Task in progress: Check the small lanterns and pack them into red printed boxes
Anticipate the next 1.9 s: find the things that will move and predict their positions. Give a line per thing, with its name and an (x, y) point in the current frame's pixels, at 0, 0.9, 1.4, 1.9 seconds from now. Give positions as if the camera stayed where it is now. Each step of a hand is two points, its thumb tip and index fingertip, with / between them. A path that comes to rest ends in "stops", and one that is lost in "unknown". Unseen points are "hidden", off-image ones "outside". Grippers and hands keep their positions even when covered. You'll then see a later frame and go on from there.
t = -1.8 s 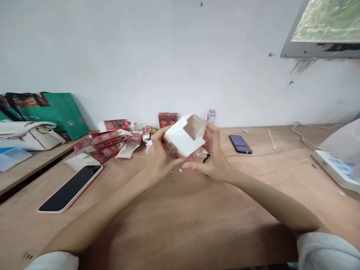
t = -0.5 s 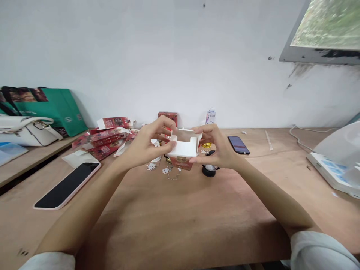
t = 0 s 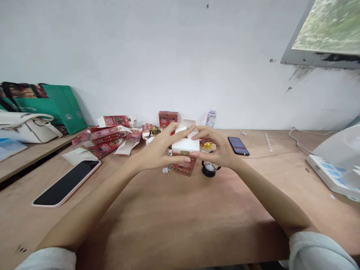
left hand: (190, 159)/(196, 127) (194, 164)/(183, 141) (194, 163)/(184, 139) (193, 162)/(184, 143)
right hand: (192, 155)/(194, 141) (193, 145)/(194, 140) (194, 144)/(192, 143) (195, 142)/(190, 143)

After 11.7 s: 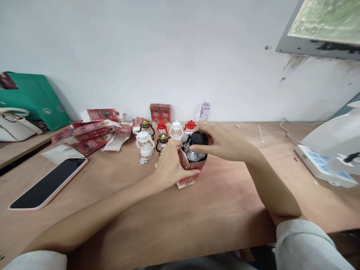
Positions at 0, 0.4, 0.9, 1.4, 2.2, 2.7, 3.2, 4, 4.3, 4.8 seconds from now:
small black lantern: (196, 148) (193, 149) (192, 149) (192, 147) (193, 146) (193, 146) (192, 147) (193, 148) (191, 155) (193, 156)
left hand: (196, 170)/(183, 148) (196, 168)/(180, 154) (196, 168)/(185, 153) (196, 167)/(183, 155) (196, 167)/(184, 154) (195, 166)/(185, 154) (195, 166)/(186, 157) (196, 166)/(185, 154) (195, 166)/(184, 149) (195, 166)/(191, 148)
right hand: (191, 147)/(197, 140) (187, 148)/(196, 138) (194, 158)/(188, 139) (194, 154)/(191, 138) (195, 144)/(198, 135) (196, 143)/(196, 135) (194, 151)/(193, 139) (198, 153)/(191, 142) (195, 153)/(192, 152) (202, 144)/(200, 130)

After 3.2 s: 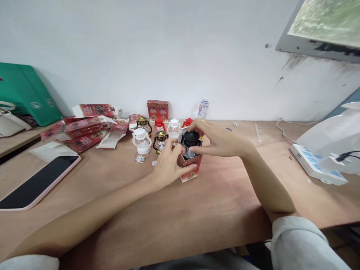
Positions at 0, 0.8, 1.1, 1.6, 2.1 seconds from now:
small black lantern: (191, 145) (191, 146) (189, 153) (191, 154) hidden
left hand: (193, 165)/(184, 155) (193, 164)/(183, 153) (193, 164)/(182, 148) (193, 165)/(189, 146) (193, 165)/(194, 152)
right hand: (193, 150)/(191, 137) (197, 152)/(189, 140) (193, 151)/(190, 150) (200, 142)/(199, 127) (199, 153)/(186, 148)

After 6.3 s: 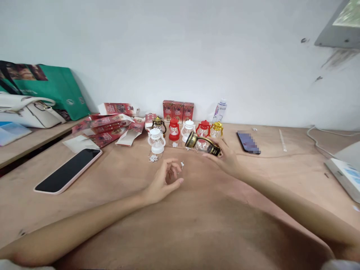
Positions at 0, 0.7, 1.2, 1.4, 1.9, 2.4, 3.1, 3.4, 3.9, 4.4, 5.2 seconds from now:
small bronze lantern: (204, 145) (204, 166) (204, 167) (199, 167) (197, 172) (196, 183) (204, 172) (202, 170) stops
left hand: (182, 179)/(180, 164) (179, 166)/(181, 157) (176, 160)/(175, 160) (173, 161)/(173, 162) (183, 148)/(183, 151) (197, 177)/(193, 184) (174, 155)/(175, 158) (171, 161)/(171, 162) (170, 159)/(170, 160) (188, 149)/(183, 152) (205, 166)/(205, 168)
right hand: (204, 155)/(205, 141) (196, 183)/(197, 169) (195, 187)/(195, 170) (191, 187)/(193, 171) (189, 192)/(193, 169) (190, 196)/(194, 176) (190, 186)/(194, 169) (190, 185)/(193, 167) stops

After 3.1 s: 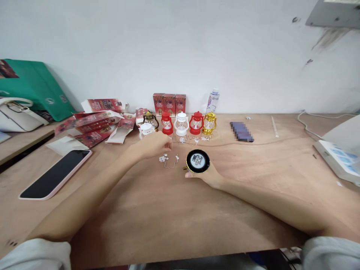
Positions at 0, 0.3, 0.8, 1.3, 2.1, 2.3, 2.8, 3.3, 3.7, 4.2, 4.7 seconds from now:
left hand: (167, 149)/(168, 151) (164, 155)/(166, 156) (164, 154)/(164, 154) (179, 141)/(174, 144) (197, 157)/(197, 159) (195, 155)/(194, 162) (169, 146)/(169, 149) (164, 156)/(165, 158) (164, 153)/(166, 156) (196, 159)/(194, 164) (194, 157)/(190, 161)

